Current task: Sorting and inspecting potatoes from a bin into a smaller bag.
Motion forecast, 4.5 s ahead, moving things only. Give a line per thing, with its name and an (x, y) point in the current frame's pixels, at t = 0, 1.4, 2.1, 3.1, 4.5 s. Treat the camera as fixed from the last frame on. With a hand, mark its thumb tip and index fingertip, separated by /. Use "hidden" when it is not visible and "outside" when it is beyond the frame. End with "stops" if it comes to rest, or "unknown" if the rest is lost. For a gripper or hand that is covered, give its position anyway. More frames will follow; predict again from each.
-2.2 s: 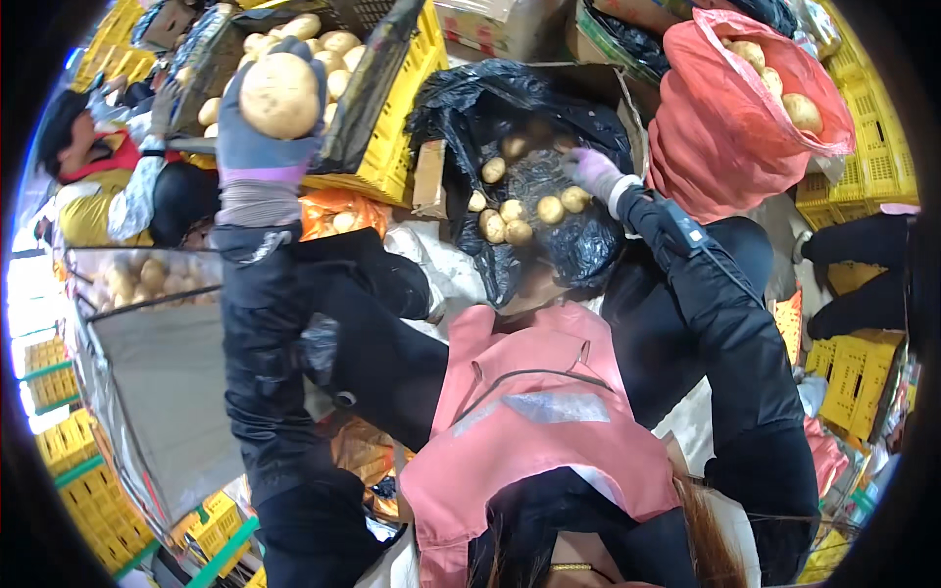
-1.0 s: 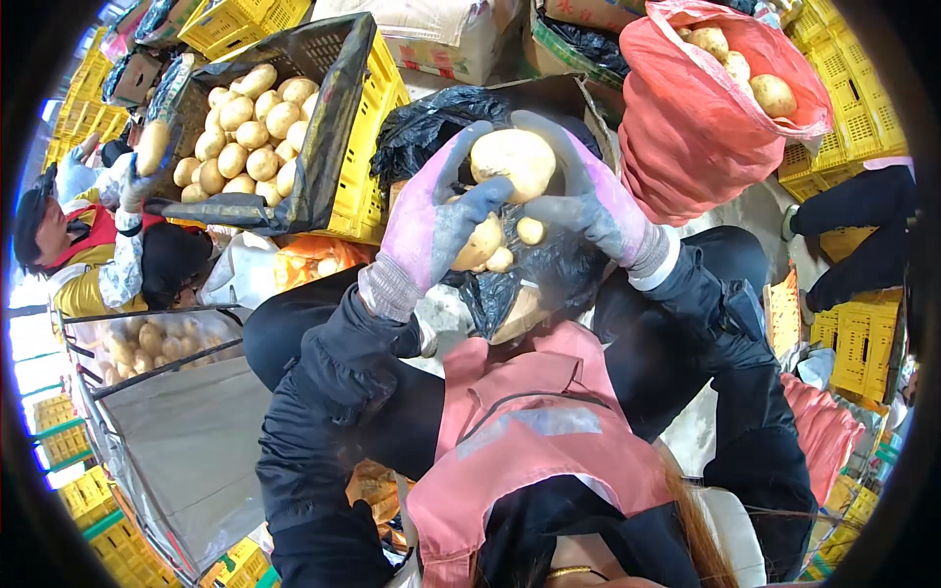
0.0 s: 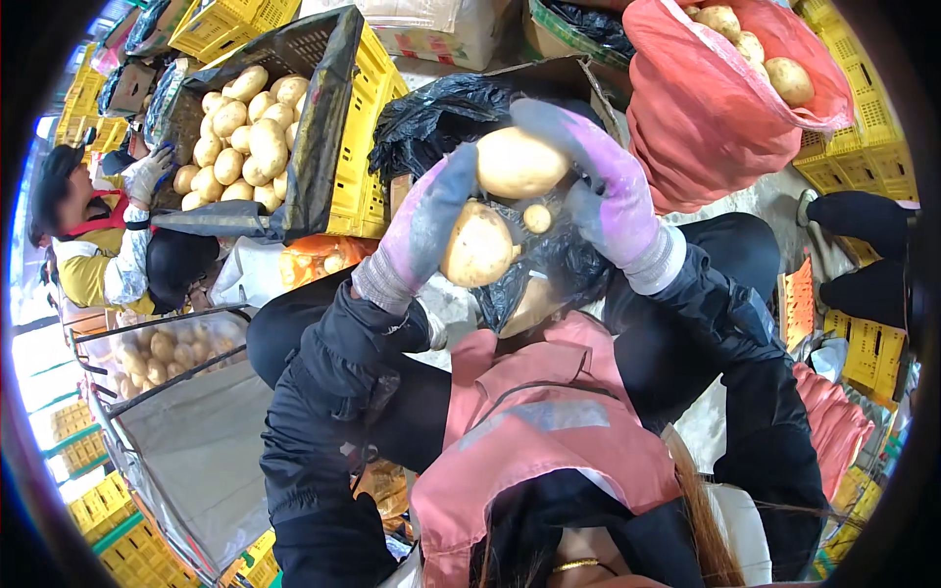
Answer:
large speckled potato: (476, 244) (490, 256) (392, 133) hidden hidden
pale oval potato: (520, 162) (529, 186) (388, 78) hidden hidden
left hand: (480, 158)/(499, 148) (487, 160)/(515, 149) (345, 86)/(383, 76) (296, 74)/(322, 50) (524, 228)/(512, 137)
right hand: (543, 183)/(527, 107) (550, 127)/(519, 149) (523, 135)/(504, 130) (509, 257)/(510, 242) (544, 158)/(513, 175)

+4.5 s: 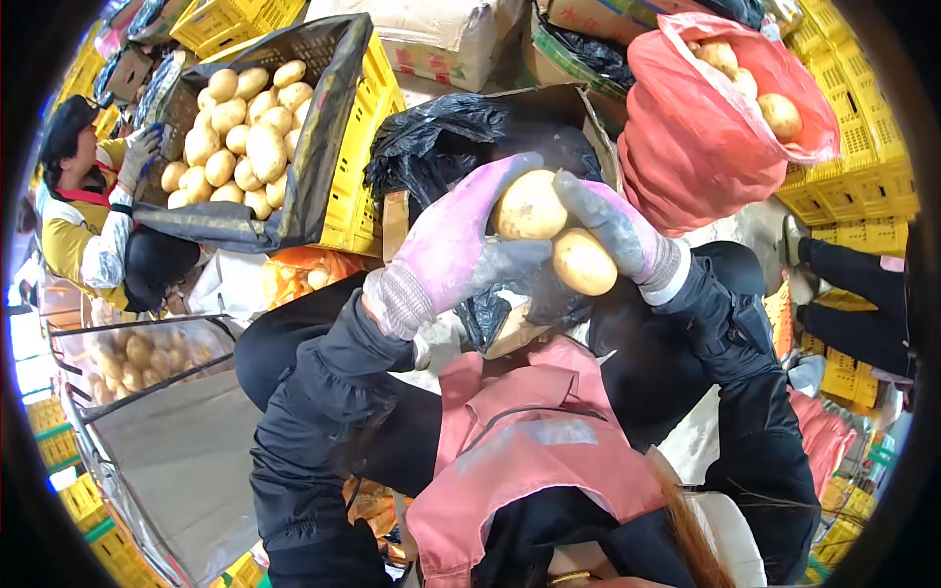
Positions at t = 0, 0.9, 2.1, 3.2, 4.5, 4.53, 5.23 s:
blemished yellow potato: (531, 206) (535, 184) (548, 281) hidden hidden hidden hidden
yellow oval potato: (584, 262) (601, 233) (585, 229) hidden hidden hidden hidden
yellow oval potato: hidden hidden hidden hidden (402, 145) (405, 152) (499, 263)
pale round potato: hidden hidden hidden hidden (510, 196) (512, 192) (537, 193)
left hand: (533, 249)/(527, 159) (561, 200)/(548, 154) (556, 208)/(577, 215) (364, 80)/(382, 59) (392, 103)/(408, 83) (405, 109)/(417, 84) (541, 238)/(504, 156)
right hand: (559, 182)/(522, 196) (585, 163)/(554, 179) (585, 142)/(562, 122) (469, 234)/(478, 220) (504, 175)/(497, 182) (506, 167)/(497, 177) (579, 168)/(544, 155)

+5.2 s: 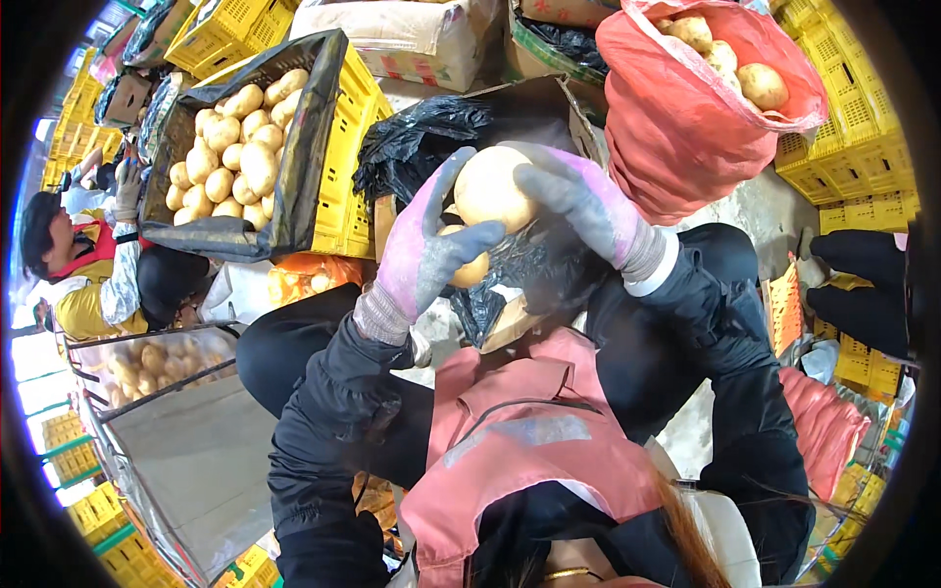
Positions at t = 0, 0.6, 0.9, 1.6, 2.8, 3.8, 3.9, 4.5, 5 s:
pale round potato: (496, 188) (503, 181) (503, 195) (228, 163) hidden hidden hidden hidden hidden
large speckled potato: hidden hidden hidden hidden hidden hidden hidden (339, 145) (332, 122)
black plastic liner bag: (478, 206) (478, 206) (478, 206) (478, 206) (466, 209) (398, 243) (404, 239) (464, 227) (464, 227)
left hand: (501, 232)/(466, 155) (520, 233)/(474, 135) (521, 251)/(479, 148) (238, 155)/(222, 139) (280, 77)/(300, 60) (280, 99)/(311, 79) (296, 94)/(324, 79) (323, 112)/(365, 100) (268, 101)/(295, 80)
right hand: (530, 159)/(502, 150) (526, 187)/(511, 130) (514, 175)/(504, 146) (501, 217)/(510, 212) (556, 113)/(544, 112) (487, 199)/(480, 186) (475, 206)/(472, 187) (466, 199)/(469, 195) (474, 235)/(478, 201)

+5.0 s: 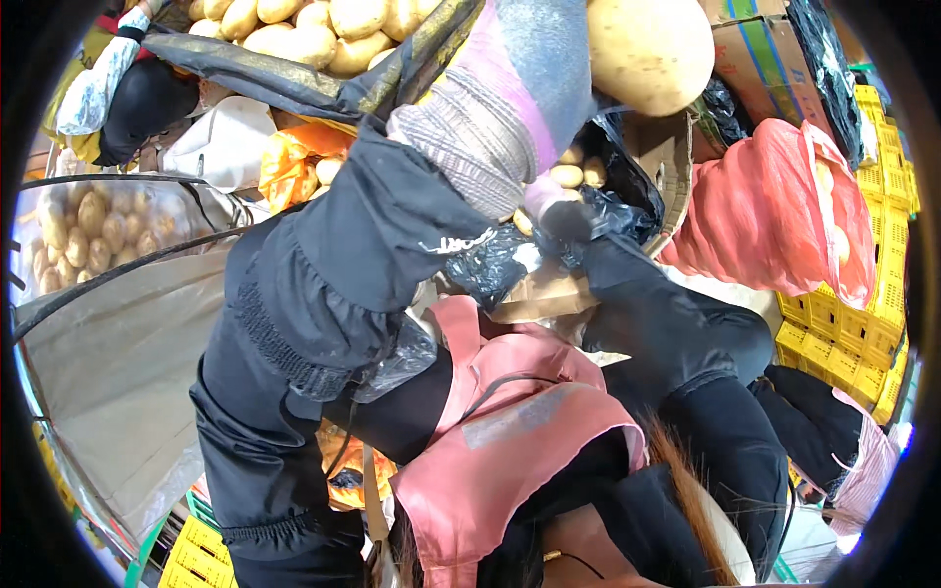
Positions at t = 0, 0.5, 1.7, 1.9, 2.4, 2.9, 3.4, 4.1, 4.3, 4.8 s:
large speckled potato: (648, 49) (601, 183) (628, 275) (633, 257) (634, 271) hidden hidden (621, 267) (624, 275) (630, 270)
large pale oval potato: hidden (669, 176) (669, 208) (676, 200) (676, 205) (662, 207) (657, 206) (671, 196) (670, 207) (698, 218)
left hand: outside (640, 105)/(633, 99) (668, 243)/(673, 162) (660, 241)/(690, 152) (668, 241)/(684, 161) (651, 242)/(673, 166) (635, 240)/(664, 164) (669, 233)/(667, 154) (667, 248)/(680, 168) (689, 212)/(675, 153)
right hand: (515, 191)/(532, 160) (685, 206)/(674, 136) (700, 215)/(687, 191) (715, 210)/(690, 169) (686, 211)/(688, 173) (681, 208)/(669, 173) (672, 206)/(660, 169) (689, 226)/(685, 166) (713, 191)/(683, 167) (713, 267)/(721, 166)

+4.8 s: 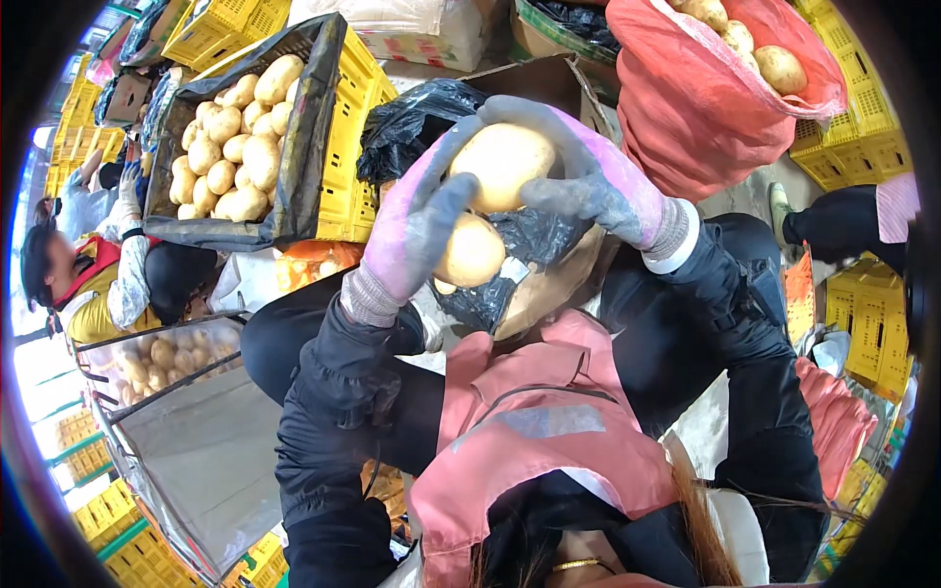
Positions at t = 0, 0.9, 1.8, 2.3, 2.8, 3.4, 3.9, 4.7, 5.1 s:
large speckled potato: (468, 250) (490, 234) (215, 178) (211, 211) (273, 169) (451, 274) (470, 239) (474, 237) (201, 244)
large pale oval potato: (500, 166) (522, 138) hidden hidden hidden hidden hidden hidden hidden
pale oblong potato: hidden hidden hidden hidden hidden (478, 198) (485, 151) (506, 174) (141, 217)
left hand: (474, 171)/(466, 127) (470, 147)/(504, 154) (193, 189)/(201, 159) (189, 205)/(193, 169) (233, 153)/(245, 124) (450, 191)/(479, 169) (487, 191)/(452, 131) (523, 225)/(496, 133) (135, 241)/(171, 211)
right hand: (519, 202)/(492, 105) (558, 120)/(513, 101) unknown

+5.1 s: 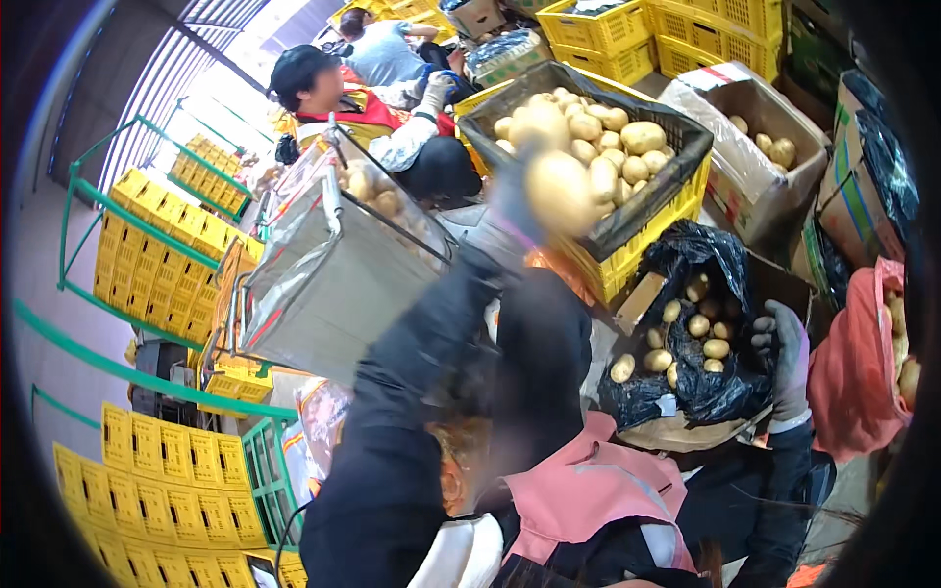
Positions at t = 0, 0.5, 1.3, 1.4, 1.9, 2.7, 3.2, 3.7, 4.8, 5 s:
large speckled potato: (560, 193) (519, 139) (641, 234) (641, 232) (676, 332) (700, 381) (685, 362) (394, 107) (751, 319) (747, 315)
pale oval potato: hidden hidden hidden hidden (743, 338) (747, 346) (729, 312) (276, 147) hidden hidden
left hand: (523, 138)/(556, 151) (556, 164)/(542, 125) (619, 178)/(640, 171) (625, 182)/(644, 173) (717, 298)/(724, 279) (745, 351)/(750, 310) (708, 296)/(725, 311) (358, 98)/(380, 81) (746, 340)/(755, 271) (749, 344)/(749, 285)
right hand: (782, 307)/(769, 305) (752, 303)/(746, 299) (691, 293)/(699, 289) (695, 298)/(699, 295) (768, 303)/(744, 299) (782, 331)/(757, 333) (781, 312)/(750, 309) (747, 310)/(727, 305) (784, 324)/(763, 313) (768, 333)/(771, 315)

